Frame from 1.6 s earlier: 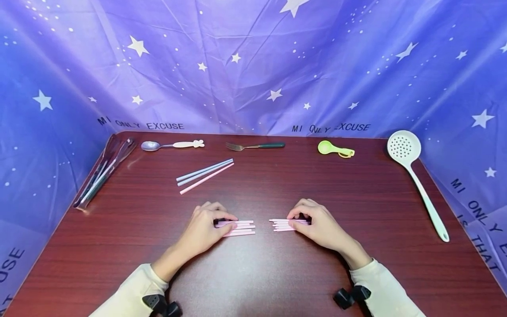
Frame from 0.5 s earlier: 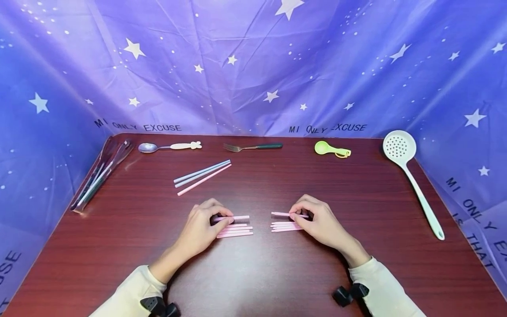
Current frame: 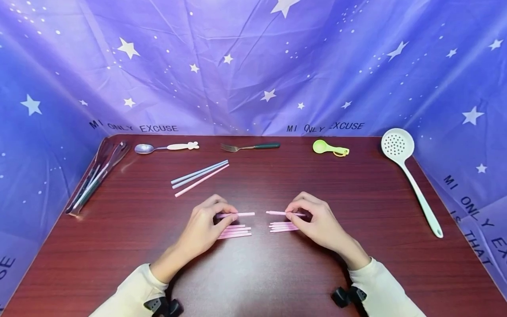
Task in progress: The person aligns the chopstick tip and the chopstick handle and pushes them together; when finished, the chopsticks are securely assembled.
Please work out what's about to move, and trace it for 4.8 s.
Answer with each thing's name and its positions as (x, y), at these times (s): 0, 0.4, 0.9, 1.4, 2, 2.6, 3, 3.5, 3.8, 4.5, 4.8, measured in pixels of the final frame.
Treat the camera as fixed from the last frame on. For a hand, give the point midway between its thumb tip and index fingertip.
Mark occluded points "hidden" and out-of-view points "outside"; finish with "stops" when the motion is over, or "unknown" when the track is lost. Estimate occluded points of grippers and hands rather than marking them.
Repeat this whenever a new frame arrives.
pink chopstick handle: (237, 215) (238, 218) (240, 220) stops
pink chopstick tip: (285, 213) (280, 218) (279, 219) (278, 220) (278, 222) (278, 222) (278, 221) (277, 221) (277, 221) (278, 218) (278, 217)
left hand: (240, 218) (243, 221) (244, 223) (244, 223) (244, 224) (246, 225) (248, 229) (248, 229) (248, 229) (247, 228) (236, 226)
right hand: (291, 217) (286, 221) (285, 223) (285, 224) (283, 225) (279, 226) (280, 225) (279, 224) (279, 224) (282, 222) (283, 220)

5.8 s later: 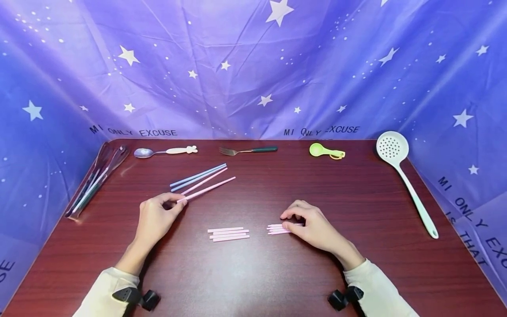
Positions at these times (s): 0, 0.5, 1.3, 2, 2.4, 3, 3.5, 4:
pink chopstick handle: (226, 230) (226, 230) (226, 230) (227, 229) (226, 230) (226, 228) (228, 223) (239, 223)
left hand: (186, 200) (183, 199) (190, 199) (236, 231) (235, 234) (234, 230) (236, 226) (248, 226)

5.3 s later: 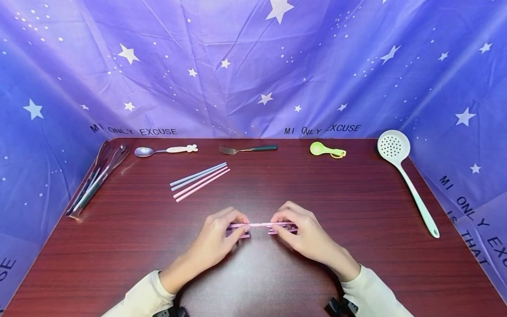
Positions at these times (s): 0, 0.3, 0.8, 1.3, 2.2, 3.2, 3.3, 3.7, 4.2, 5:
pink chopstick handle: (244, 225) (245, 226) (243, 226) (243, 226) (246, 228) (222, 218) (214, 214) (201, 203) (193, 198) (193, 197)
pink chopstick tip: (278, 225) (278, 225) (279, 225) (278, 225) (278, 226) (265, 216) (254, 209) (236, 192) (223, 183) (222, 180)
left hand: (253, 229) (254, 231) (254, 230) (253, 230) (254, 232) (211, 221) (206, 218) (193, 210) (185, 205) (186, 205)
right hand: (276, 229) (274, 230) (275, 230) (274, 230) (274, 231) (284, 219) (286, 219) (288, 222) (287, 227) (287, 230)

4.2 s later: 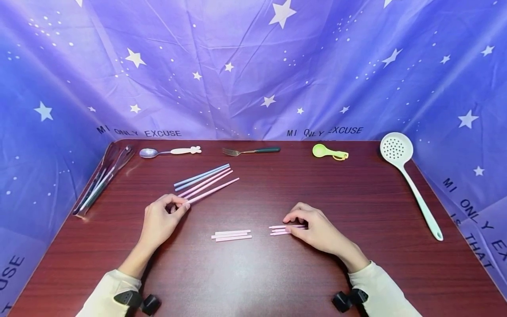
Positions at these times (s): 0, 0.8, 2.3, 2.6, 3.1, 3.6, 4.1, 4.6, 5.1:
pink chopstick handle: (233, 232) (233, 232) (233, 233) (234, 233) (233, 226) (242, 223) stops
left hand: (189, 206) (190, 205) (240, 237) (240, 236) (238, 229) (247, 226) (249, 228) stops

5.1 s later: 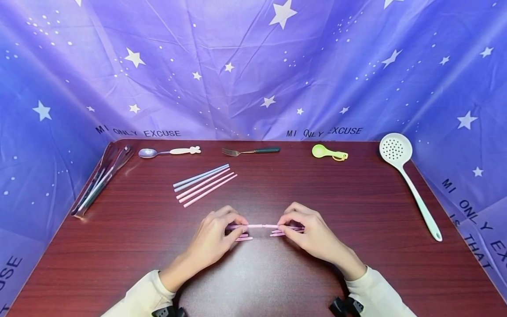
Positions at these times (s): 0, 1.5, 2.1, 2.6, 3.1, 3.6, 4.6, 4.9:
left hand: (251, 230) (252, 229) (252, 230) (252, 230) (254, 232) (255, 233) (244, 231) (231, 232)

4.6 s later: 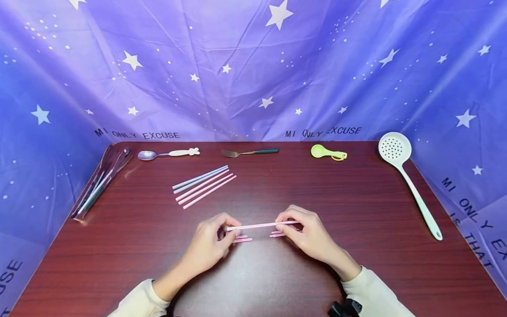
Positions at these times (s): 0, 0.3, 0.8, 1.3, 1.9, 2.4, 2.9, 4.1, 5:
pink chopstick handle: (243, 227) (238, 228) (212, 208) (204, 206) (198, 204) stops
pink chopstick tip: (280, 224) (278, 222) (245, 199) (232, 190) (225, 187) stops
pink chopstick handle: (240, 237) (240, 237) (240, 237) (240, 237) (240, 237) (240, 237) (240, 237) (230, 240) (229, 239)
left hand: (243, 232) (230, 233) (204, 214) (198, 212) (192, 213) (192, 213) (196, 212) (239, 243) (240, 240)

